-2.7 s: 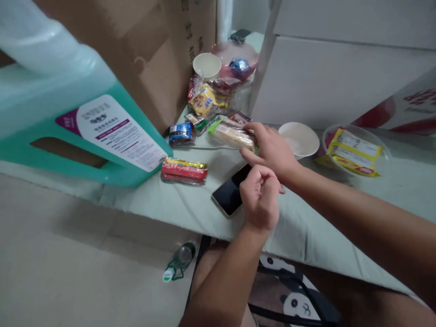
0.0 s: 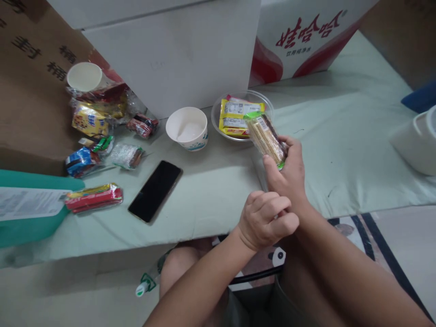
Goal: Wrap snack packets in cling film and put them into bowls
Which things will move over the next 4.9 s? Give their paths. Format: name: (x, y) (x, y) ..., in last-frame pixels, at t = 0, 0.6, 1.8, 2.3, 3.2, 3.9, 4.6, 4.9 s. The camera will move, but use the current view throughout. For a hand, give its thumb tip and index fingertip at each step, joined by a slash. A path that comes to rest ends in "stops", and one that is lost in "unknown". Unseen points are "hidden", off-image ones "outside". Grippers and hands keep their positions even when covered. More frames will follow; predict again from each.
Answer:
green-edged biscuit stick packet: (264, 139) (264, 139) (224, 163) (209, 168) (202, 165) (225, 175) (228, 180) (226, 178)
sheet of clear cling film: (265, 139) (264, 139) (224, 163) (208, 168) (202, 165) (224, 175) (225, 179) (216, 175)
white utility knife: hidden hidden (274, 171) (274, 164) (235, 194) (265, 167) (266, 171) (266, 171)
left hand: (277, 206)/(293, 220) (278, 206)/(292, 217) (217, 166)/(221, 160) (210, 165)/(214, 152) (190, 157)/(202, 153) (224, 175)/(212, 160) (213, 172)/(215, 177) (194, 167)/(194, 170)
right hand: (265, 157)/(276, 138) (264, 157)/(276, 139) (239, 183)/(242, 161) (272, 166)/(276, 164) (231, 196)/(234, 208) (262, 169)/(260, 163) (233, 190)/(228, 174) (240, 184)/(233, 174)

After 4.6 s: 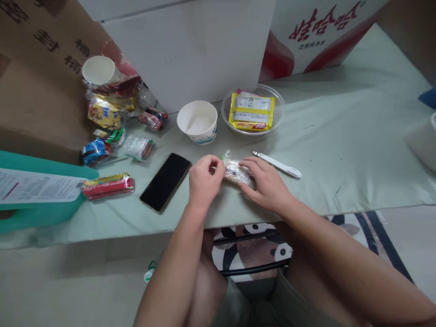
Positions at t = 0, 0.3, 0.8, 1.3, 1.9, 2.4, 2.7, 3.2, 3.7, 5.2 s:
green-edged biscuit stick packet: (236, 173) (234, 171) (235, 166) (233, 165) (233, 180) (232, 181) (232, 181) (226, 193) (226, 196) (239, 188)
sheet of clear cling film: (234, 171) (225, 166) (235, 164) (233, 165) (234, 183) (235, 198) (231, 196) (227, 195) (225, 200) (231, 196)
left hand: (222, 163)/(224, 168) (203, 159)/(204, 161) (189, 163)/(189, 166) (210, 162)/(210, 163) (206, 186)/(202, 199) (211, 199)/(213, 186) (204, 181)/(208, 184) (204, 160)/(203, 177) (207, 174)/(202, 185) (219, 195)/(215, 178)
right hand: (240, 182)/(236, 167) (248, 177)/(241, 167) (280, 160)/(281, 154) (259, 164)/(255, 158) (269, 174)/(281, 187) (269, 196)/(279, 204) (269, 176)/(269, 166) (238, 197)/(228, 184) (239, 198)/(224, 179) (233, 194)/(229, 173)

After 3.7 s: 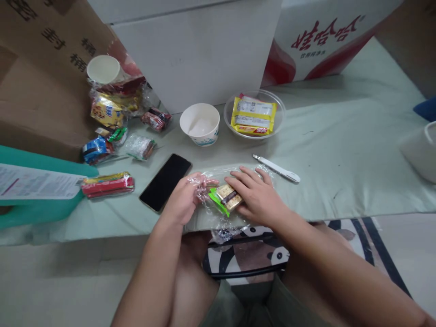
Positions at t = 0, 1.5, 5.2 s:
green-edged biscuit stick packet: (226, 198) (239, 190) (248, 89)
green-edged biscuit stick packet: hidden (226, 181) (281, 110)
sheet of clear cling film: (225, 202) (231, 198) (239, 186)
left hand: (209, 175)/(203, 186) (220, 197)/(216, 180) (221, 176)/(219, 183)
right hand: (238, 200)/(224, 181) (233, 196)/(230, 176) (252, 90)/(260, 80)

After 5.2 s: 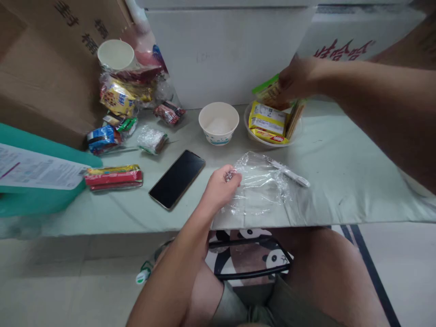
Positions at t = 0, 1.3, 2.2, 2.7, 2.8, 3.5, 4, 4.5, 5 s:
sheet of clear cling film: (258, 186) (239, 189) (261, 173) (244, 165) (243, 165) (246, 167) (245, 169) (248, 172) (253, 175)
left hand: (240, 174)/(237, 182) (219, 159)/(217, 170) (216, 151)/(214, 165) (198, 140)/(202, 159) (197, 142)/(199, 160) (204, 146)/(204, 162) (187, 152)/(194, 160) (220, 159)/(221, 164) (222, 157)/(221, 164)
right hand: (274, 95)/(284, 86) (268, 175)/(269, 177) (312, 147)/(306, 155) (281, 160)/(273, 160) (282, 157)/(278, 163) (289, 153)/(276, 168) (285, 158)/(281, 164) (286, 160)/(285, 165) (298, 151)/(291, 159)

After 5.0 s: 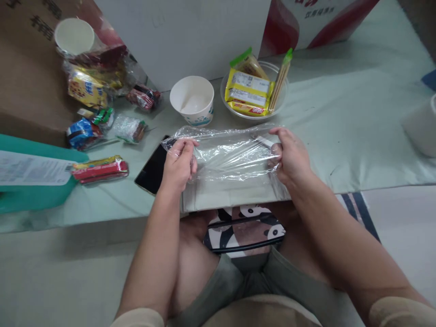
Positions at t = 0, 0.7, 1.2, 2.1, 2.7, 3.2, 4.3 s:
sheet of clear cling film: (230, 154) (215, 142) (215, 145) (217, 150) (217, 149) (214, 151) (211, 150)
left hand: (195, 138)/(196, 147) (156, 135)/(162, 142) (162, 131)/(167, 142) (166, 136)/(172, 143) (166, 132)/(170, 142) (155, 139)/(160, 144) (158, 138)/(163, 143)
right hand: (276, 122)/(271, 133) (267, 132)/(262, 144) (252, 147)/(253, 154) (265, 152)/(270, 160) (253, 154)/(256, 156) (261, 145)/(262, 144) (254, 158)/(258, 162)

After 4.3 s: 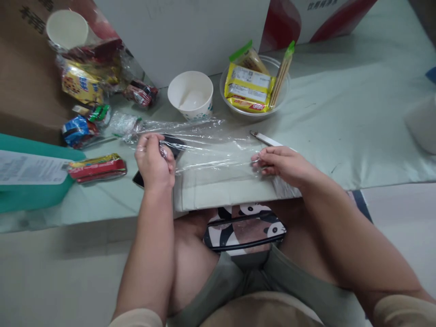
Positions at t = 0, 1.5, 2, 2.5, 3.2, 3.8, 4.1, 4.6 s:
sheet of clear cling film: (210, 148) (205, 151) (202, 152) (201, 154) (206, 153) (204, 160) (206, 158) (219, 152)
left hand: (156, 135)/(160, 140) (143, 138)/(148, 142) unknown
right hand: (254, 156)/(258, 160) (258, 164)/(263, 157) (246, 166)/(244, 160) (245, 155)/(243, 156) (248, 158)/(261, 152) (240, 162)/(242, 156) (243, 161)/(248, 148) (277, 148)/(277, 139)

